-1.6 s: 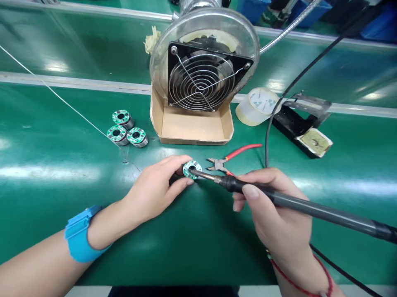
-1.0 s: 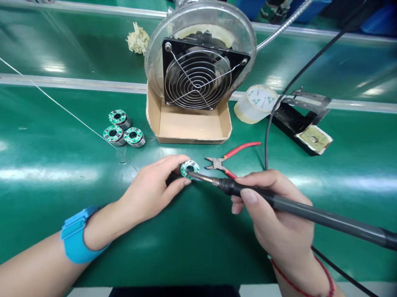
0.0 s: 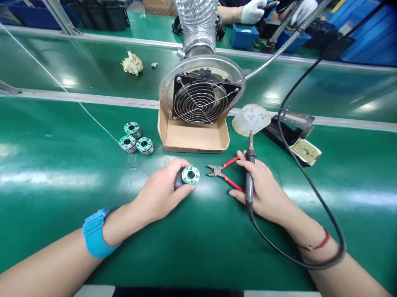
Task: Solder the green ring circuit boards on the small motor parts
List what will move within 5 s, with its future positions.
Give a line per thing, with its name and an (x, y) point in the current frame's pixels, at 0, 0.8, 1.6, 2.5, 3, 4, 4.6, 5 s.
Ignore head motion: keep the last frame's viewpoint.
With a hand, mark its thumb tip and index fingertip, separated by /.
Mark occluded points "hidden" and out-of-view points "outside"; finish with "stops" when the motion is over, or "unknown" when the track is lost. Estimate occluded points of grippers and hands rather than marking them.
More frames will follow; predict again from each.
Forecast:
black soldering iron: (250, 172) (248, 184) (251, 166) (272, 155) (277, 157) (239, 191) (200, 181) (252, 209)
red-handled cutting pliers: (228, 172) (220, 192) (229, 169) stops
motor part with green ring board: (189, 177) (183, 184) (95, 79) (50, 62) (18, 50) stops
motor part with green ring board: hidden (154, 89) (154, 89) (119, 79) (93, 151) (189, 205) (188, 177) (186, 177)
thin silver solder wire: (78, 101) (78, 101) (78, 101) (78, 101) (78, 101) (78, 101) (71, 90) (87, 69)
left hand: (188, 183)/(191, 170) (190, 191)/(185, 180) (129, 98)/(123, 94) (130, 86)/(126, 79) (100, 158)/(108, 144) (198, 220)/(200, 214) (171, 179)/(178, 167) (173, 177)/(180, 174)
right hand: (228, 188)/(234, 165) (235, 196)/(226, 183) (238, 177)/(233, 161) (261, 148)/(260, 138) (257, 152)/(258, 141) (196, 183)/(192, 157) (192, 181)/(182, 161) (225, 192)/(225, 178)

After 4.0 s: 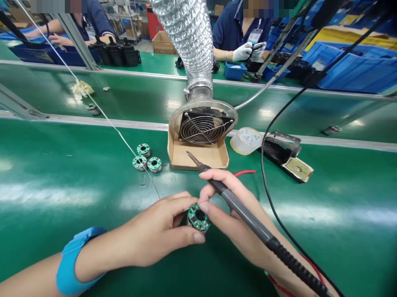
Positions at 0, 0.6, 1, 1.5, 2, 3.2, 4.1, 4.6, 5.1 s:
black soldering iron: (239, 206) (205, 198) (251, 223) (260, 229) (259, 229) (258, 220) (266, 220) (268, 220) (265, 179)
motor part with green ring board: (198, 219) (194, 194) (193, 194) (193, 194) (193, 194) (194, 194) (194, 195) (193, 196) (193, 198)
thin silver solder wire: (105, 116) (104, 124) (120, 113) (132, 127) (134, 132) (123, 137) (119, 133) stops
left hand: (206, 233)/(207, 228) (178, 196)/(184, 184) (180, 193)/(187, 191) (180, 193)/(185, 194) (184, 194)/(189, 195) (190, 198)/(197, 188) (188, 196)/(198, 187) (188, 197)/(198, 187) (190, 202)/(199, 193)
right hand: (203, 199)/(199, 177) (198, 198)/(188, 179) (228, 208)/(227, 194) (229, 213)/(229, 211) (226, 211)/(228, 209) (228, 207)/(231, 206) (230, 206)/(229, 203) (233, 206)/(233, 203) (247, 178)/(242, 164)

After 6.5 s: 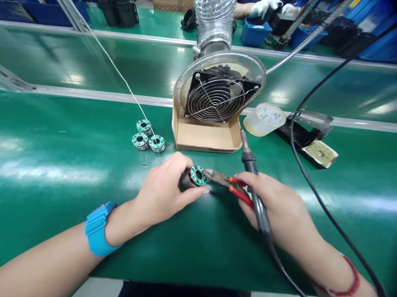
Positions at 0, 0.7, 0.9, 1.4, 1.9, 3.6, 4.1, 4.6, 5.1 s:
black soldering iron: (255, 186) (268, 180) (290, 184) (263, 187) (257, 185) hidden (310, 171) (280, 206) (251, 192)
red-handled cutting pliers: (231, 185) (239, 172) stops
motor part with green ring board: hidden hidden hidden hidden hidden (166, 85) (153, 103) (216, 205) (210, 195)
thin silver solder wire: (126, 83) (121, 94) (135, 91) (142, 100) (144, 106) (117, 48) stops
left hand: (199, 183)/(190, 174) (178, 166)/(182, 164) (183, 168)/(192, 165) (183, 169)/(192, 166) (182, 169)/(192, 167) (167, 87)/(165, 78) (164, 114)/(164, 99) (222, 220)/(219, 201) (209, 204)/(210, 190)
right hand: (241, 189)/(235, 177) (247, 183)/(246, 164) (266, 179)/(264, 161) (255, 176)/(250, 179) (249, 172)/(246, 178) unknown

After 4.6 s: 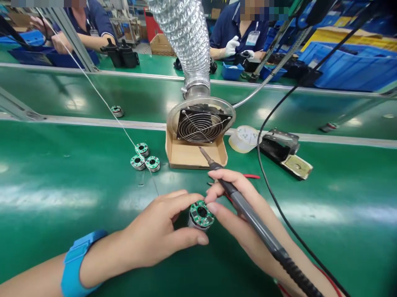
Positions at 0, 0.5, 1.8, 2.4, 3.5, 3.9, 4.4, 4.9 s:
black soldering iron: (248, 213) (231, 204) (255, 230) (254, 222) (254, 214) (255, 214) (255, 216) (265, 181)
motor part with green ring board: (201, 216) (198, 209) (191, 195) stops
thin silver solder wire: (105, 103) (105, 103) (134, 125) (122, 138) stops
left hand: (208, 231)/(207, 214) (200, 218)/(200, 205) (178, 194)/(188, 186) (187, 200)/(195, 189) (186, 199)/(197, 189) (186, 199)/(198, 189) (186, 198)/(197, 188) (187, 202)/(197, 183)
right hand: (212, 199)/(209, 174) (203, 199)/(203, 176) (229, 212)/(231, 214) (228, 208)/(231, 209) (231, 204)/(233, 205) (230, 204)/(231, 204) (230, 207)/(231, 207) (248, 175)/(244, 159)

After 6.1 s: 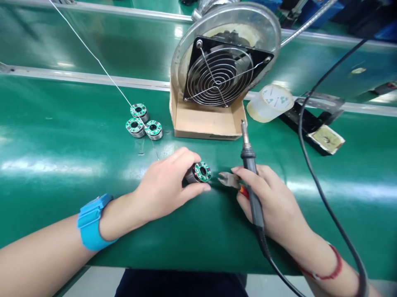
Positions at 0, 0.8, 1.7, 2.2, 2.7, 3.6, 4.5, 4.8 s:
black soldering iron: (252, 181) (261, 137) (301, 142) (302, 140) (303, 138) (304, 173) (223, 172) (219, 176)
red-handled cutting pliers: (237, 184) (246, 138) (259, 158) stops
motor part with green ring board: (199, 173) (200, 168) (137, 41) (126, 20) stops
motor part with green ring board: hidden hidden hidden hidden hidden (210, 177) (204, 165) (206, 169)
thin silver solder wire: (109, 76) (109, 76) (109, 76) (109, 76) (109, 76) (109, 76) (109, 76) (77, 52)
left hand: (201, 181)/(197, 170) (198, 177)/(201, 162) (150, 65)/(144, 54) (190, 65)/(190, 56) (206, 48)/(201, 48) (232, 197)/(228, 170) (197, 174)/(201, 155) (193, 178)/(200, 135)
right hand: (241, 185)/(229, 173) (249, 147)/(246, 136) (283, 130)/(280, 121) unknown

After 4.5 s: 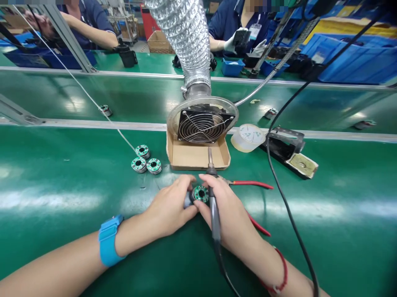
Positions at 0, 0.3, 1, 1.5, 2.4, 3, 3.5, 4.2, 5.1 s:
black soldering iron: (213, 202) (208, 208) (261, 228) (269, 231) (268, 217) (288, 180) (255, 190) (241, 206) (252, 189)
red-handled cutting pliers: (247, 196) (247, 196) (247, 196) (247, 196) (247, 196) (247, 196) (234, 190) (224, 209) (229, 186)
motor part with green ring board: (198, 196) (199, 200) (198, 191) (198, 191) (199, 190) (198, 191) (201, 195) (196, 198) (195, 187)
thin silver solder wire: (102, 111) (108, 126) (112, 129) (116, 126) (116, 133) (117, 129) stops
left hand: (192, 205)/(195, 186) (188, 210)/(192, 171) (182, 191)/(185, 198) (185, 190)/(186, 197) (192, 193)/(199, 184) (194, 195)/(199, 177) (192, 200)/(208, 185) (203, 208)/(197, 192) (195, 195)/(194, 181)
right hand: (201, 199)/(195, 179) (195, 202)/(188, 185) (234, 210)/(234, 199) (233, 210)/(231, 205) (236, 199)/(233, 199) (261, 168)/(266, 154) (231, 206)/(240, 181) (231, 209)/(221, 199) (235, 194)/(234, 178)

